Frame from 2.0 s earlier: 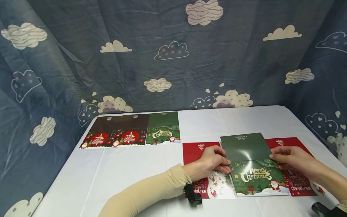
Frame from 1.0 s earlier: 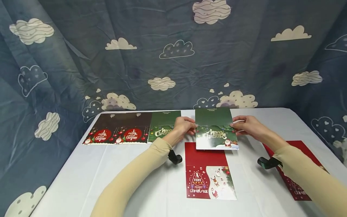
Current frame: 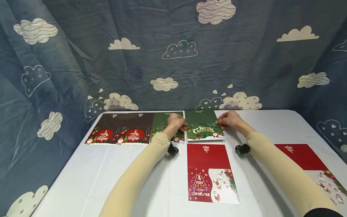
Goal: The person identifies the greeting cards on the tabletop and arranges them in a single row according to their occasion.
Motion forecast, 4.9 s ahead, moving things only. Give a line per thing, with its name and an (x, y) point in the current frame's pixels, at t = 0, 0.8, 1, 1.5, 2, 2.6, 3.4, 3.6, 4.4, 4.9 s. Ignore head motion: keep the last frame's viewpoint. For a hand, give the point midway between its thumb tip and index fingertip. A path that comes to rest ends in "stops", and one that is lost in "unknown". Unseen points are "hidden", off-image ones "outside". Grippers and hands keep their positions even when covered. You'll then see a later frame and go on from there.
red and white Christmas card: (210, 169) (210, 169) (210, 169) (210, 169) (210, 169) (212, 171) (213, 166) (217, 161) (233, 136) (240, 127)
left hand: (191, 122) (191, 123) (190, 121) (186, 131) (186, 160) (193, 162) (198, 157) (201, 150) (217, 131) (224, 123)
right hand: (221, 122) (222, 123) (223, 120) (236, 130) (239, 165) (237, 165) (237, 162) (240, 155) (255, 131) (261, 123)

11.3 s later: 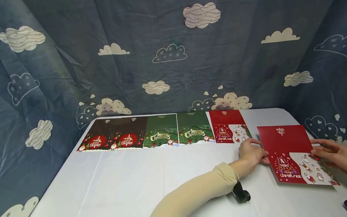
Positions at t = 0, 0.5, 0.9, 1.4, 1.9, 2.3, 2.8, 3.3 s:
red and white Christmas card: (291, 153) (283, 137) (276, 129) (271, 126) (267, 122) (266, 123) stops
left hand: (269, 148) (264, 135) (258, 127) (255, 122) (251, 116) (247, 111) stops

